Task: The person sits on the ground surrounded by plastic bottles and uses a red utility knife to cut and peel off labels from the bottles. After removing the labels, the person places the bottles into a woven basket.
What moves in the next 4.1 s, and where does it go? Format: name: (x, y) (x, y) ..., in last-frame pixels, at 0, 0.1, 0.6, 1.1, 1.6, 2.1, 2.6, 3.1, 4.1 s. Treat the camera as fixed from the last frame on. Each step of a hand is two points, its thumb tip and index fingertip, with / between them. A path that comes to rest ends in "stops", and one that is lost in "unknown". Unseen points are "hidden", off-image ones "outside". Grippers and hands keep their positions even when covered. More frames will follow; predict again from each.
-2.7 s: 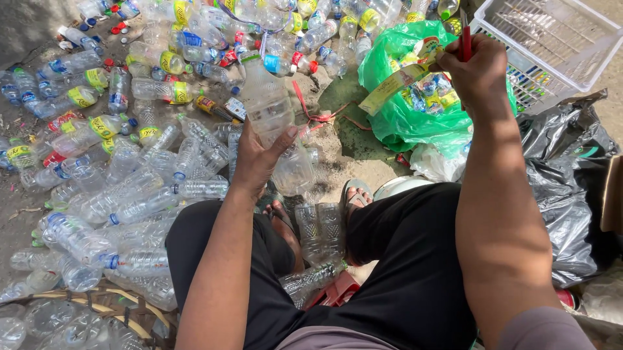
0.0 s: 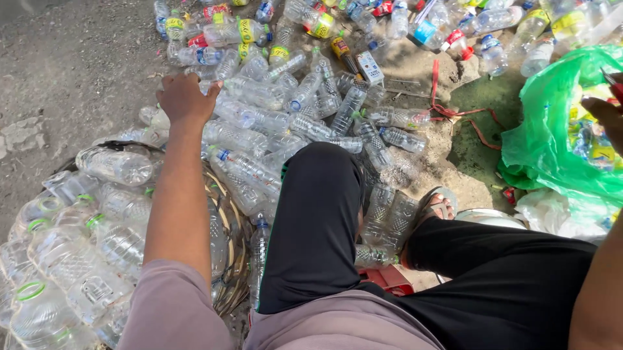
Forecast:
red utility knife: (613, 86) (617, 93) (597, 91) (587, 106) (583, 108) (578, 113) (560, 138) (526, 170) (525, 197)
clear bottle with blue label: (424, 32) (424, 32) (424, 32) (424, 32) (424, 32) (424, 32) (424, 32) (424, 32) (391, 55)
small bottle with red label and red cap: (452, 40) (452, 40) (452, 40) (452, 40) (452, 40) (452, 40) (452, 40) (452, 40) (427, 55)
white bottle cap: (444, 46) (444, 46) (444, 46) (444, 46) (444, 46) (444, 46) (444, 46) (444, 46) (420, 57)
blue plastic label: (424, 32) (424, 32) (424, 32) (424, 32) (424, 32) (424, 32) (424, 32) (424, 32) (387, 55)
left hand: (217, 86)/(196, 82) (231, 81)/(209, 73) (339, 48)/(325, 9) (394, 124)/(394, 89) (366, 98)/(357, 79) (347, 88)/(340, 70) (336, 71)/(328, 52) (385, 86)/(394, 62) (394, 81)/(419, 48)
right hand: (590, 100)/(616, 73) (588, 100)/(613, 74) (575, 104)/(592, 77) (569, 118)/(578, 95) (566, 122)/(576, 96) (559, 124)/(570, 102) (543, 149)/(552, 119) (517, 181)/(516, 148) (517, 211)/(516, 177)

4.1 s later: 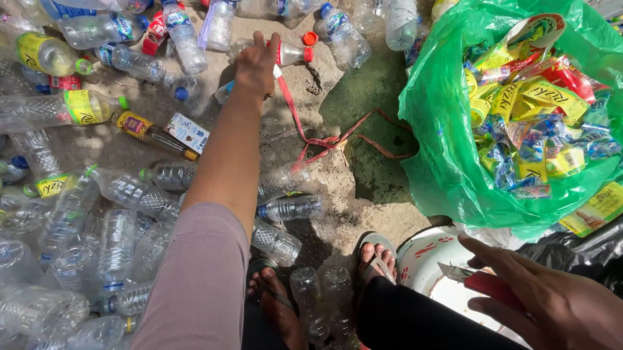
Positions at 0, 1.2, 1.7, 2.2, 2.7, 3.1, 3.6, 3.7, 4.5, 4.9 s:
red utility knife: (487, 285) (511, 266) outside outside outside outside outside outside outside outside
clear bottle with blue label: (234, 87) (343, 330) hidden hidden hidden hidden hidden hidden hidden hidden
small bottle with red label and red cap: (286, 53) (352, 238) outside stops
blue plastic label: (229, 88) (342, 337) hidden hidden hidden hidden hidden hidden hidden hidden
left hand: (265, 91)/(273, 33) (347, 257)/(323, 211) outside outside outside outside outside outside outside outside
right hand: (484, 311)/(465, 247) (507, 302)/(504, 235) outside outside outside outside outside outside outside outside

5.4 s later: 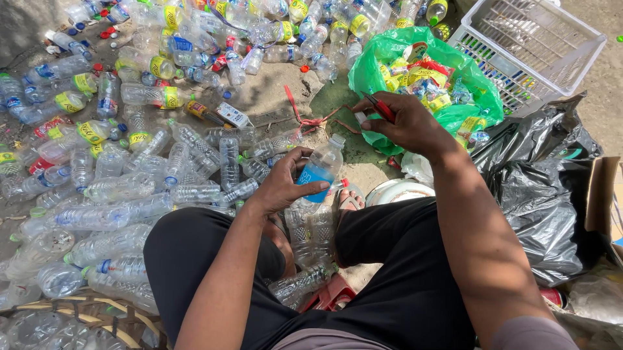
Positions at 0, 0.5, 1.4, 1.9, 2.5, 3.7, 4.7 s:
red utility knife: (382, 108) (471, 101) (316, 147) (311, 169) (313, 165) (323, 162) (317, 166)
clear bottle with blue label: (320, 171) (316, 164) (285, 132) (270, 133) (272, 128) (281, 130) (283, 130)
blue plastic label: (314, 182) (310, 176) (287, 144) (274, 145) (276, 143) (284, 140) (284, 143)
left hand: (323, 185)/(317, 158) (317, 180)/(313, 150) (275, 133)/(281, 126) (254, 131)/(267, 130) (251, 125)/(273, 124) (257, 125)/(280, 120) (252, 128)/(279, 114)
right hand: (364, 128)/(360, 117) (457, 121)/(457, 113) (315, 156)/(320, 137) (310, 177)/(312, 160) (311, 173)/(314, 156) (321, 170)/(321, 153) (312, 172)/(316, 160)

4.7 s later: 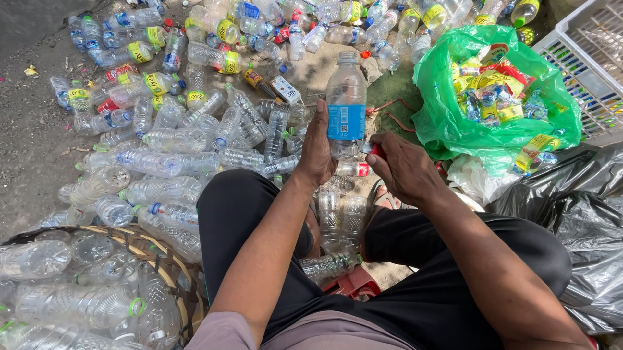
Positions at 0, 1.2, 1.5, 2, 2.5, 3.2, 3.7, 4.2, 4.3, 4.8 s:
red utility knife: (374, 150) (432, 111) (392, 150) (381, 150) (378, 147) (381, 145) (400, 151) (393, 156) (390, 153) (410, 135)
clear bottle with blue label: (347, 109) (358, 118) (359, 117) (350, 108) (346, 105) (357, 109) (362, 110) (363, 112) (364, 114) (369, 117)
blue plastic label: (346, 122) (355, 133) (356, 130) (351, 122) (348, 119) (354, 124) (360, 126) (364, 127) stops
left hand: (319, 101)/(345, 92) (334, 110)/(349, 100) (334, 110)/(347, 97) (325, 106)/(340, 96) (318, 110)/(330, 95) (331, 110)/(347, 98) (338, 112)/(352, 96) (346, 117)/(355, 100) (349, 118)/(358, 102) (353, 115)/(362, 103)
right hand: (369, 155)/(373, 144) (416, 119)/(430, 108) (388, 158)/(392, 144) (379, 158)/(384, 148) (377, 151)/(384, 147) (376, 151)/(384, 141) (371, 155)/(380, 140) (377, 144)/(379, 141) (379, 141)/(382, 140) (393, 132)/(391, 133)

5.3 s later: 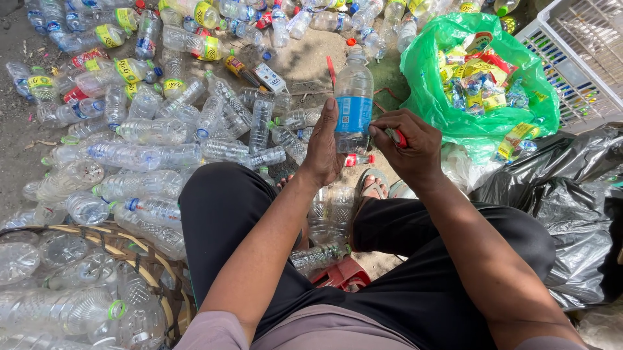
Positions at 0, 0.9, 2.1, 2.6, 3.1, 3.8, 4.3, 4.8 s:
red utility knife: (398, 137) (448, 111) (490, 100) (427, 105) (506, 77) (397, 134) (395, 134) (403, 134)
clear bottle with blue label: (353, 102) (391, 133) (360, 96) (348, 101) (316, 93) (358, 102) (367, 111) (368, 109)
blue plastic label: (353, 115) (378, 152) (412, 120) (381, 125) (451, 84) hidden hidden hidden
torn blue label piece: hidden hidden hidden hidden (333, 111) (368, 142) (378, 149) (381, 147)
left hand: (332, 104)/(344, 92) (380, 176)/(395, 117) (371, 128)/(361, 92) (370, 133)/(353, 99) (319, 111)/(335, 94) (342, 114)/(350, 89) (348, 122)/(358, 101) (347, 126)/(362, 107)
right hand: (370, 127)/(375, 125) (435, 95)/(432, 100) (469, 93)/(460, 93) (387, 116)/(393, 117) (464, 77)/(466, 82) (370, 131)/(375, 104) (378, 135)/(372, 119) (380, 134)/(375, 110)

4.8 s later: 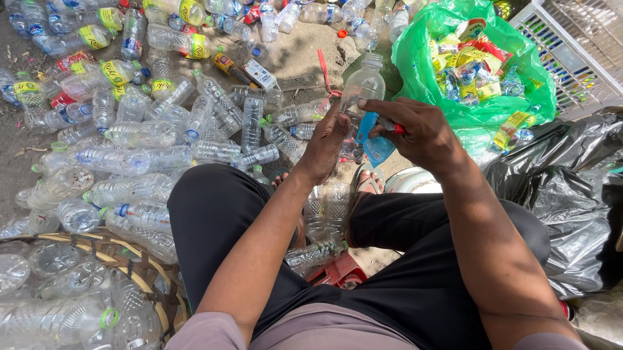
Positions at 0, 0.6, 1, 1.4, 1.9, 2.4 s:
red utility knife: (394, 127) (387, 127) (395, 131) (465, 68) (524, 83) (520, 93)
clear bottle with blue label: (360, 102) (355, 100) (336, 92) (329, 88) (322, 100) (327, 101)
torn blue label piece: (374, 141) (372, 140) (376, 130) (435, 80) (503, 71) hidden
left hand: (339, 121)/(354, 101) (351, 113)/(348, 86) (331, 101)/(339, 80) (312, 99)/(336, 89) (317, 118)/(321, 91) (319, 117)/(326, 94)
right hand: (371, 128)/(365, 104) (377, 109)/(366, 118) (384, 119)/(377, 128) (445, 70)/(446, 67) (527, 56)/(527, 65) (543, 62)/(534, 69)

